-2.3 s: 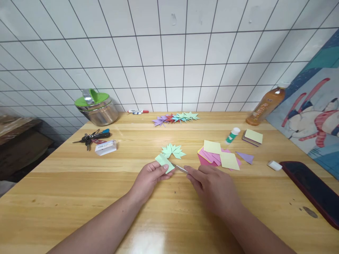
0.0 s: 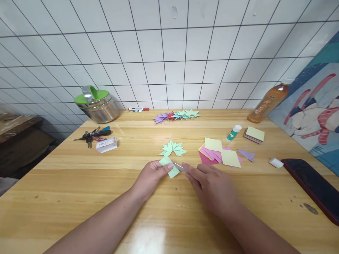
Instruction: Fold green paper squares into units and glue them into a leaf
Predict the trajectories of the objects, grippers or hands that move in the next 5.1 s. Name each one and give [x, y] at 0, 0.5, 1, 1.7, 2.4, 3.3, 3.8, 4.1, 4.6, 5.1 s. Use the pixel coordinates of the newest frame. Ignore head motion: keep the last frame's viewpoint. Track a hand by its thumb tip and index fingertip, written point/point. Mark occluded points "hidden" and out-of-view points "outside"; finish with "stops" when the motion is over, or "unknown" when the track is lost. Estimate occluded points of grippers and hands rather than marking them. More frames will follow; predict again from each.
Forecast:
green paper piece (leaf stem): [169, 167] [170, 168] [171, 170] [172, 171] [170, 170] [172, 173] [173, 174] [173, 174] [174, 174] [169, 167]
green rectangular paper strip: hidden hidden hidden hidden hidden [179, 174] [180, 176] [180, 176] [181, 172] [207, 154]
slim silver craft knife: [183, 169] [183, 169] [183, 168] [183, 169] [185, 165] [183, 168] [182, 168] [186, 163] [192, 163] [223, 143]
left hand: [174, 165]/[179, 165] [174, 166]/[179, 162] [172, 163]/[178, 163] [173, 163]/[180, 163] [171, 162]/[175, 163] [174, 164]/[181, 164] [175, 165]/[182, 169] [174, 165]/[180, 172] [175, 166]/[182, 165] [168, 160]/[175, 158]
right hand: [190, 174]/[184, 165] [191, 174]/[184, 164] [190, 175]/[184, 166] [191, 174]/[184, 164] [193, 171]/[188, 161] [192, 174]/[185, 165] [190, 174]/[184, 165] [195, 170]/[189, 160] [186, 171]/[186, 174] [218, 149]/[221, 140]

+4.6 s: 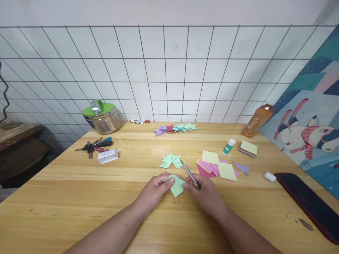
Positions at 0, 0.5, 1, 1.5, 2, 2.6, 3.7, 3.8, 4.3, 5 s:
green paper piece (leaf stem): [174, 186] [169, 179] [176, 180] [175, 174] [174, 182] [173, 182] [179, 198] [179, 198] stops
green rectangular paper strip: [181, 183] [205, 166] stops
slim silver craft knife: [191, 175] [220, 156] [190, 175] stops
left hand: [175, 178]/[182, 177] [169, 171]/[175, 170] [174, 181]/[179, 168] [177, 177]/[175, 161] [181, 186]/[179, 187] [180, 184]/[177, 184] [179, 193]/[182, 199] [179, 193]/[182, 199] [185, 202]/[185, 205] [181, 196]/[180, 197]
right hand: [186, 183]/[186, 186] [216, 161]/[218, 153] [187, 179]/[184, 182] [178, 186]/[175, 192] [180, 191]/[185, 197] [180, 189]/[178, 188] [187, 196]/[183, 200] [188, 195]/[183, 201] [187, 200]/[189, 201] [187, 194]/[186, 199]

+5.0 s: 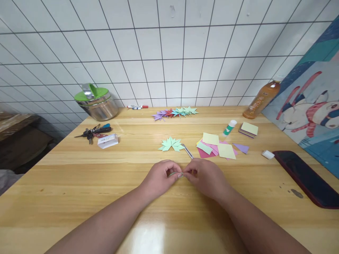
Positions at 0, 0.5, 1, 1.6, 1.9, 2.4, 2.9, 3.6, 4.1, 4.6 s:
green paper piece (leaf stem): [177, 174] [183, 175] [181, 182] [176, 167] [177, 165] [183, 168] [184, 170] stops
green and white glue stick: [229, 128] [229, 128] [229, 128] [229, 128] [229, 128] [229, 128] [229, 128] [229, 128] [216, 142] [200, 158]
left hand: [180, 174]/[180, 175] [181, 176]/[183, 178] [183, 178]/[181, 181] [180, 166]/[172, 166] [179, 166]/[170, 167] [179, 190]/[185, 177] [194, 206]/[191, 181] [194, 206]/[191, 179] [194, 207]/[188, 179] [195, 209]/[188, 180]
right hand: [187, 172]/[185, 176] [187, 174]/[186, 175] [182, 171]/[179, 172] [176, 173]/[183, 170] [179, 169]/[180, 166] [186, 170]/[187, 172] [191, 173]/[190, 175] [200, 156]/[201, 157] unknown

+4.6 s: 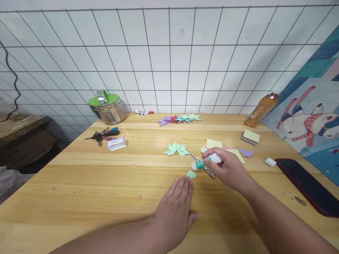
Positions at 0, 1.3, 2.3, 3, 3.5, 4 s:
green paper piece (leaf stem): [191, 174] [189, 175] [188, 176] [191, 176] [192, 178] [190, 165]
green and white glue stick: [206, 162] [198, 170] [195, 170] [251, 132] [236, 139] [236, 140]
left hand: [201, 213]/[193, 184] [198, 212]/[194, 184] [201, 214]/[194, 184] [190, 191]/[194, 183] [182, 181]/[192, 179] [183, 171]/[181, 171]
right hand: [205, 160]/[205, 159] [195, 167]/[197, 169] [191, 168]/[193, 171] [250, 136]/[252, 134] [230, 142]/[234, 139] [197, 163]/[193, 165]

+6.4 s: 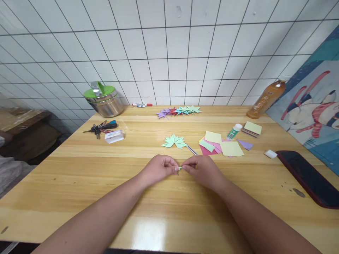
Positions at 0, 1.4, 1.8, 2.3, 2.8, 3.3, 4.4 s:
green paper piece (leaf stem): [180, 169] [179, 170] [180, 169] [178, 174] [179, 164] [223, 158] hidden
green and white glue stick: [234, 131] [234, 131] [234, 131] [234, 131] [234, 131] [234, 131] [217, 150]
green origami leaf: [174, 142] [174, 142] [174, 142] [174, 142] [174, 142] [174, 141] [172, 165]
left hand: [179, 170]/[179, 171] [178, 172]/[178, 175] [178, 161]/[184, 168] [179, 172]/[180, 174] [180, 163]/[180, 169] [169, 155]/[172, 142] [166, 167]/[177, 160]
right hand: [185, 167]/[181, 169] [182, 168]/[179, 162] [185, 161]/[184, 164] [184, 168]/[181, 168] [180, 163]/[181, 164] [219, 158]/[218, 160] [214, 151]/[216, 147]

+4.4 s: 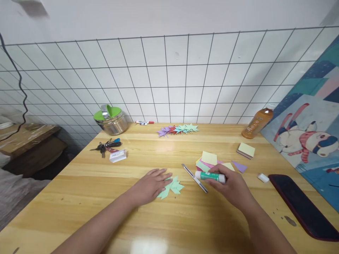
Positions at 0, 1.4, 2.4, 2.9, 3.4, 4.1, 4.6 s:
green and white glue stick: [210, 176] [181, 180] [182, 184] [186, 177] [179, 176] stops
left hand: [165, 189]/[175, 182] [177, 198]/[180, 179] [176, 197]/[179, 177] [175, 192]/[178, 176] [171, 188]/[174, 176] [170, 191]/[174, 181] [169, 182]/[173, 178]
right hand: [207, 178]/[210, 172] [176, 180]/[180, 180] [177, 184]/[181, 186] [181, 175]/[184, 177] [174, 174]/[179, 175] stops

